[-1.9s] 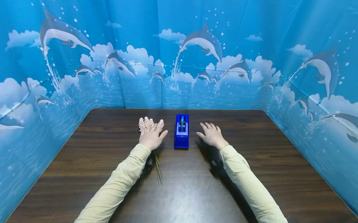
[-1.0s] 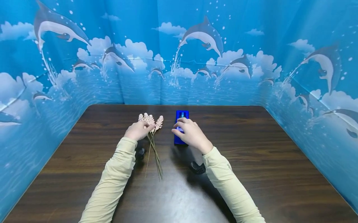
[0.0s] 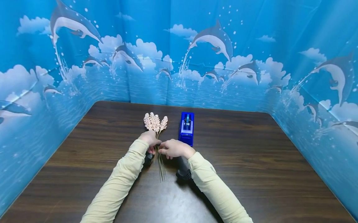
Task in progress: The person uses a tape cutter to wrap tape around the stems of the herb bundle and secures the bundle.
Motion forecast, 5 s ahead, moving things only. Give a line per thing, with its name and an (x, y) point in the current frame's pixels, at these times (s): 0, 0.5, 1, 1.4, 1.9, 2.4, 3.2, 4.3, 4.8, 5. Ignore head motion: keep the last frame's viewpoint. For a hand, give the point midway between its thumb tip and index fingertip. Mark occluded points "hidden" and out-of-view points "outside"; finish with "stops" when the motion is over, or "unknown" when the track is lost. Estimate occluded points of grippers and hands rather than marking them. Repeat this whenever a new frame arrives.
bundle of pale pink herb sprigs: (157, 138) (156, 135) (153, 112) (149, 107) (155, 112) (157, 113) (160, 132) (162, 139) (165, 142) (168, 142)
left hand: (154, 145) (153, 142) (156, 120) (156, 112) (165, 113) (168, 116) (175, 131) (177, 139) (181, 141) (182, 141)
right hand: (155, 152) (156, 152) (159, 136) (166, 129) (181, 119) (182, 123) (188, 132) (186, 128) stops

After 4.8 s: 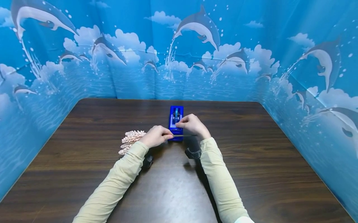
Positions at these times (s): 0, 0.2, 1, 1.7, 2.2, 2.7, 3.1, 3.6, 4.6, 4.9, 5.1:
bundle of pale pink herb sprigs: (154, 138) (157, 138) (161, 136) (162, 135) (162, 134) (161, 133) (155, 136) (151, 135) stops
blue tape dispenser: (176, 123) (176, 123) (177, 120) (178, 118) (177, 116) stops
left hand: (169, 137) (171, 137) (175, 133) (174, 132) (175, 130) (175, 127) (170, 135) (170, 134) (170, 133) stops
right hand: (173, 126) (173, 125) (175, 121) (176, 122) (175, 128) (178, 137) (182, 130) (180, 132) (179, 130) stops

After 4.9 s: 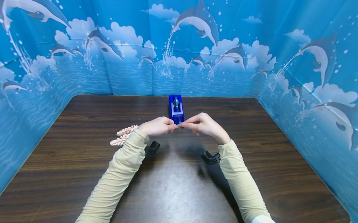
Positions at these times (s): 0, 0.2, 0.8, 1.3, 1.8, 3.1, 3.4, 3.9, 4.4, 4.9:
bundle of pale pink herb sprigs: (149, 131) (149, 131) (149, 131) (148, 132) (147, 134) (150, 145) (150, 146) (151, 147) (150, 143) (151, 141)
left hand: (169, 130) (169, 129) (168, 128) (167, 129) (167, 134) (168, 146) (167, 147) (172, 143) stops
right hand: (178, 127) (177, 126) (174, 125) (173, 126) (175, 131) (181, 145) (181, 145) (182, 143) stops

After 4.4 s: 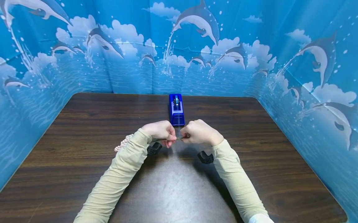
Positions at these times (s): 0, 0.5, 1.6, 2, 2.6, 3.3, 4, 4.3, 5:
bundle of pale pink herb sprigs: (150, 141) (151, 139) (152, 142) (152, 139) (153, 137) stops

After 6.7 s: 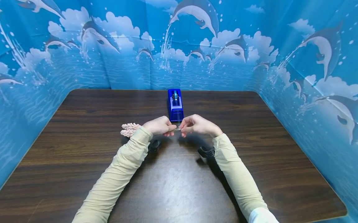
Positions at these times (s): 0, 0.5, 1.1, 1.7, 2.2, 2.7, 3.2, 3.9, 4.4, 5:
right hand: (178, 130) (178, 130) (181, 129) (182, 128) (182, 128) (182, 127) (182, 127) (184, 127) stops

